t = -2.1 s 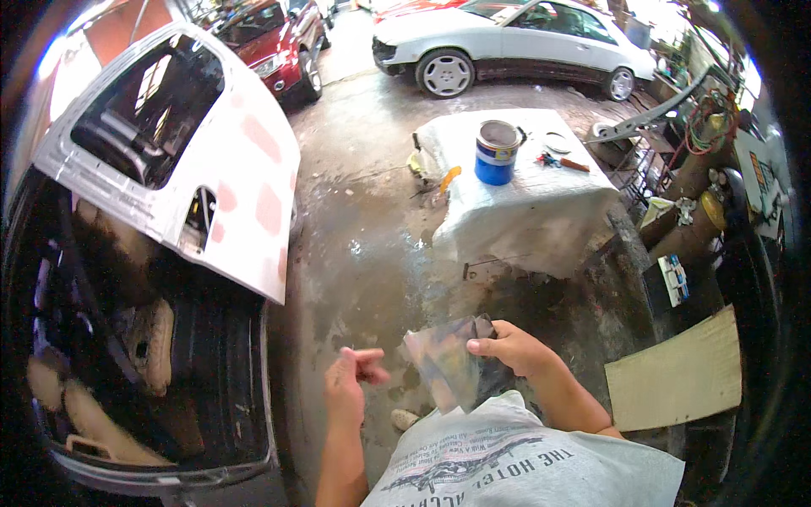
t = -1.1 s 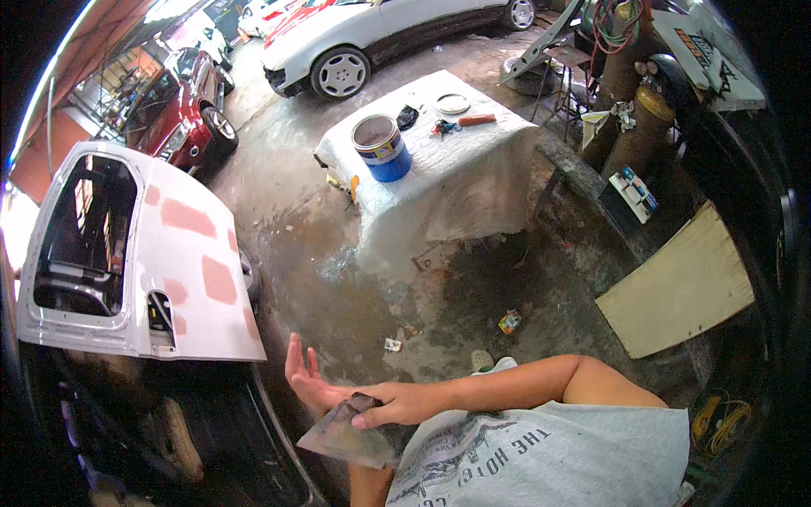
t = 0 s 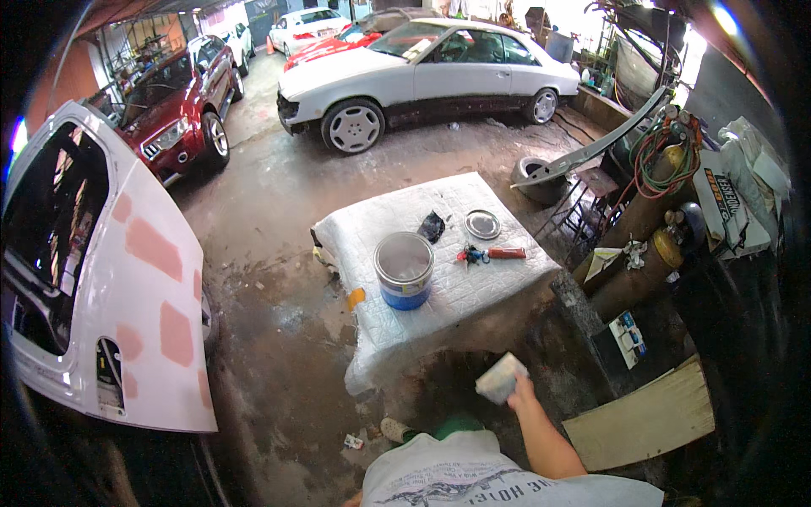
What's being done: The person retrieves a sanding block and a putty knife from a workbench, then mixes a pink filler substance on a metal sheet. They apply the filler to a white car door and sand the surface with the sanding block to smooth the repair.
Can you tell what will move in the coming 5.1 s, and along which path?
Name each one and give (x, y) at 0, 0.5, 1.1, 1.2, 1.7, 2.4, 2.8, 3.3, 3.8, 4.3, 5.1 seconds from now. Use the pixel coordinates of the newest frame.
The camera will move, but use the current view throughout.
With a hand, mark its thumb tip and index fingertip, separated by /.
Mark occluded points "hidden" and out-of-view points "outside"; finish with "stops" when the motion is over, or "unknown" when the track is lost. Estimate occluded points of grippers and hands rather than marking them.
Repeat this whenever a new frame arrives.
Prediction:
metal putty spreader: (499, 379) (464, 282) stops
black smartphone: hidden hidden hidden hidden hidden (100, 490) (100, 490) (106, 489) (112, 489) (117, 504) outside
left hand: (368, 469)/(376, 474) (341, 422)/(349, 427) (377, 500)/(395, 500) outside outside outside outside outside outside outside/(137, 503) outside
right hand: (517, 368)/(512, 367) (440, 358)/(441, 360) (401, 420)/(405, 415) (383, 427)/(391, 421) (289, 464)/(298, 457) (232, 463)/(236, 453) (180, 492)/(183, 486) (121, 490)/(111, 478) (124, 493)/(114, 476) outside/(122, 493) (111, 499)/outside

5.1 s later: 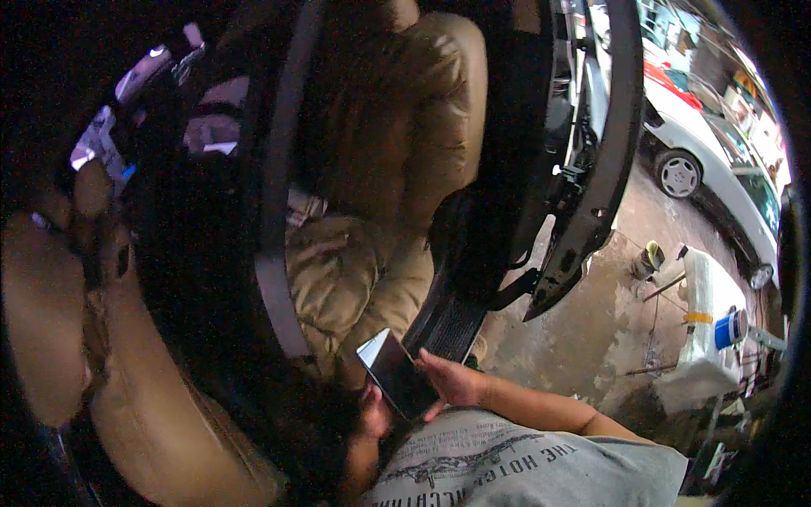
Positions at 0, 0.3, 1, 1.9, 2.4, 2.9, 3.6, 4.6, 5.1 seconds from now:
black smartphone: (397, 374) (406, 373) (411, 374) (349, 320) (349, 320) hidden hidden hidden hidden
left hand: (372, 383)/(390, 364) (366, 371)/(394, 359) (372, 369)/(398, 357) (326, 372)/(332, 355) (435, 389)/(479, 394) (610, 456)/(610, 472) (678, 496)/(677, 490) (722, 431)/(720, 432) (745, 377)/(740, 381)
right hand: (421, 352)/(398, 368) (427, 358)/(408, 373) (429, 362)/(413, 375) (389, 348)/(381, 363) (445, 372)/(414, 387) (618, 437)/(598, 445) (684, 502)/(688, 489) (640, 490)/(634, 496) (725, 378)/(726, 378)

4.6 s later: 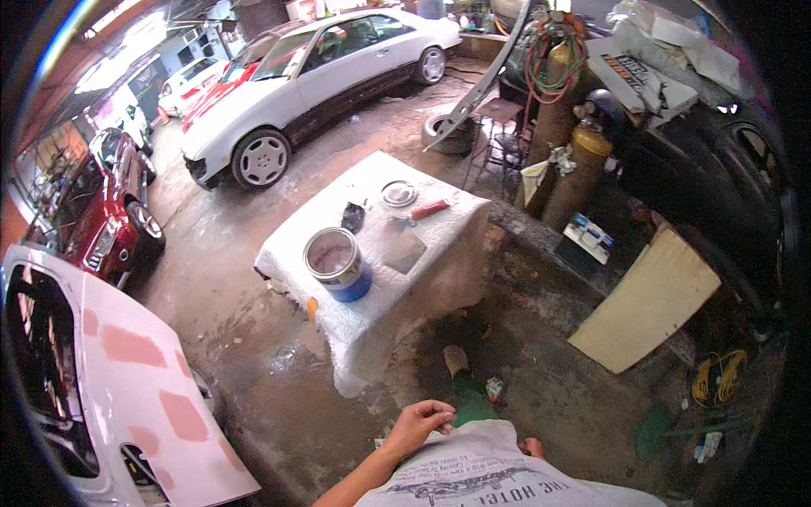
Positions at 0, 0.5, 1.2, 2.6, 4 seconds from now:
metal putty spreader: (404, 252) (404, 252) (397, 256) (381, 199) (338, 433)
metal putty spreader: hidden hidden (402, 273) (363, 342) (394, 432)
left hand: (447, 414)/(451, 411) (384, 315)/(399, 312) (380, 314)/(382, 309) (353, 325)/(350, 308) (388, 462)/(363, 466)
right hand: (515, 439)/(520, 443) (430, 265)/(434, 257) (412, 260)/(420, 250) (401, 204)/(387, 202) (357, 431)/(331, 431)

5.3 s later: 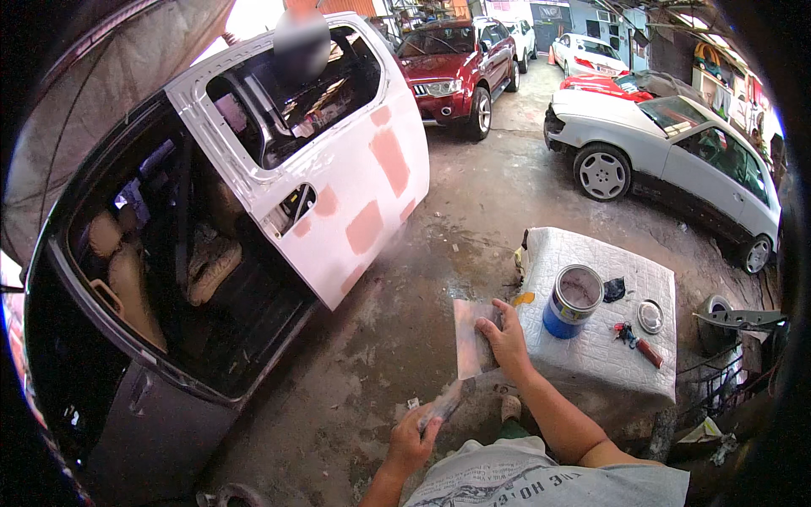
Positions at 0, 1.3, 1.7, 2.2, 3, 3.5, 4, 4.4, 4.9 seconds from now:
metal putty spreader: (478, 337) (501, 390) (487, 402) (527, 365) (619, 253) (623, 299) (603, 310) (602, 281) hidden
metal putty spreader: (441, 407) (459, 385) (448, 399) (435, 382) (497, 286) (542, 241) (554, 265) (521, 263) (529, 267)
left hand: (432, 419)/(428, 403) (369, 396)/(382, 397) (403, 399)/(389, 377) (404, 375)/(408, 378) (486, 289)/(501, 291) (554, 246)/(565, 258) (561, 270)/(573, 285) (532, 265)/(547, 278) (536, 264)/(553, 278)
right hand: (475, 327)/(486, 310) (504, 375)/(497, 376) (489, 390)/(483, 391) (543, 347)/(532, 354) (630, 264)/(622, 256) (628, 301)/(621, 300) (610, 308)/(605, 309) (607, 280)/(611, 281) (588, 288)/(591, 289)

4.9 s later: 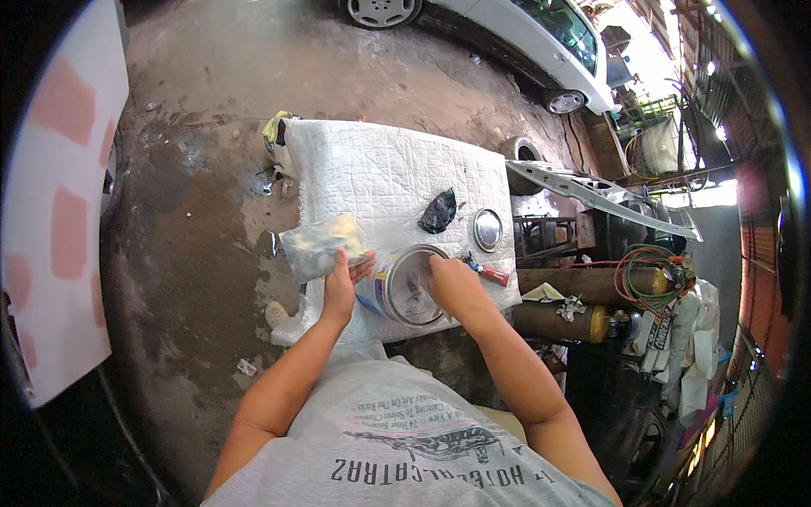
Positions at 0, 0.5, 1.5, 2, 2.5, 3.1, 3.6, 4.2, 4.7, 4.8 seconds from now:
metal putty spreader: hidden hidden (390, 292) (432, 302) (517, 313) (513, 303) (511, 322) (418, 444) (419, 482) (420, 482)
metal putty spreader: (322, 247) (330, 251) (331, 250) (313, 234) (374, 266) (442, 273) (407, 304) (395, 455) (404, 498) (403, 499)
left hand: (336, 249)/(366, 251) (346, 255)/(375, 264) (347, 259)/(365, 264) (312, 252)/(305, 225) (360, 247)/(368, 248) (431, 255)/(440, 254) (381, 310)/(389, 280) (378, 475)/(366, 443) outside/(383, 495) outside/(384, 496)
right hand: (436, 276)/(439, 273) (429, 277)/(430, 276) (399, 272)/(405, 265) (448, 300)/(441, 291) (533, 306)/(525, 289) (527, 308)/(530, 292) (544, 319)/(546, 311) (432, 436)/(425, 462) (423, 474)/(420, 499) (423, 474)/(419, 499)

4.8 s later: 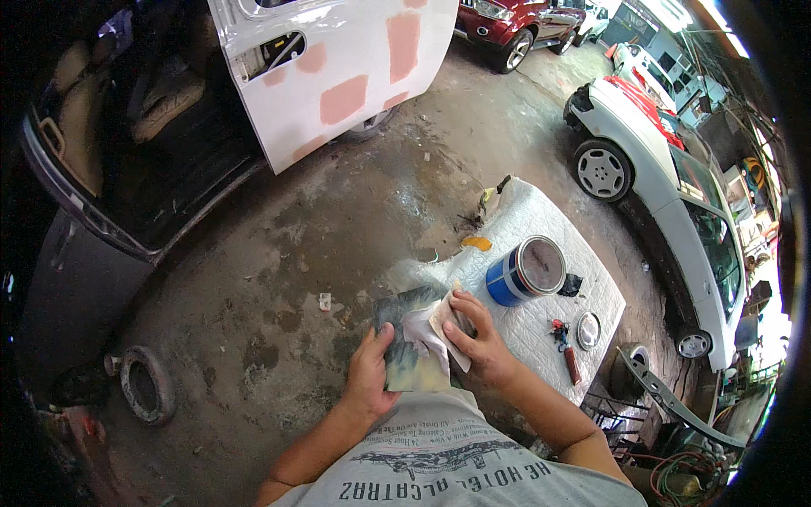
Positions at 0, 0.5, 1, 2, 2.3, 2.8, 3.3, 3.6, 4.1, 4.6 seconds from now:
metal putty spreader: (450, 330) (467, 294) (424, 336) (442, 347) (454, 311) (482, 323) (453, 361) (456, 347) (439, 360) (406, 375)
metal putty spreader: (413, 337) (399, 325) (396, 298) (384, 337) (386, 343) (375, 313) (398, 320) (380, 308) (376, 294) (382, 281)
left hand: (387, 325)/(406, 317) (372, 315)/(385, 308) (384, 310)/(394, 307) (357, 332)/(363, 320) (359, 330)/(372, 323) (340, 304)/(353, 297) (372, 315)/(379, 306) (343, 301)/(350, 285) (355, 286)/(357, 263) (351, 269)/(356, 253)
right hand: (446, 350)/(439, 329) (487, 318)/(465, 292) (447, 358)/(418, 337) (436, 372)/(425, 341) (446, 338)/(447, 308) (470, 349)/(482, 316) (451, 362)/(442, 343) (449, 365)/(447, 339) (454, 373)/(442, 347) (429, 383)/(412, 362)

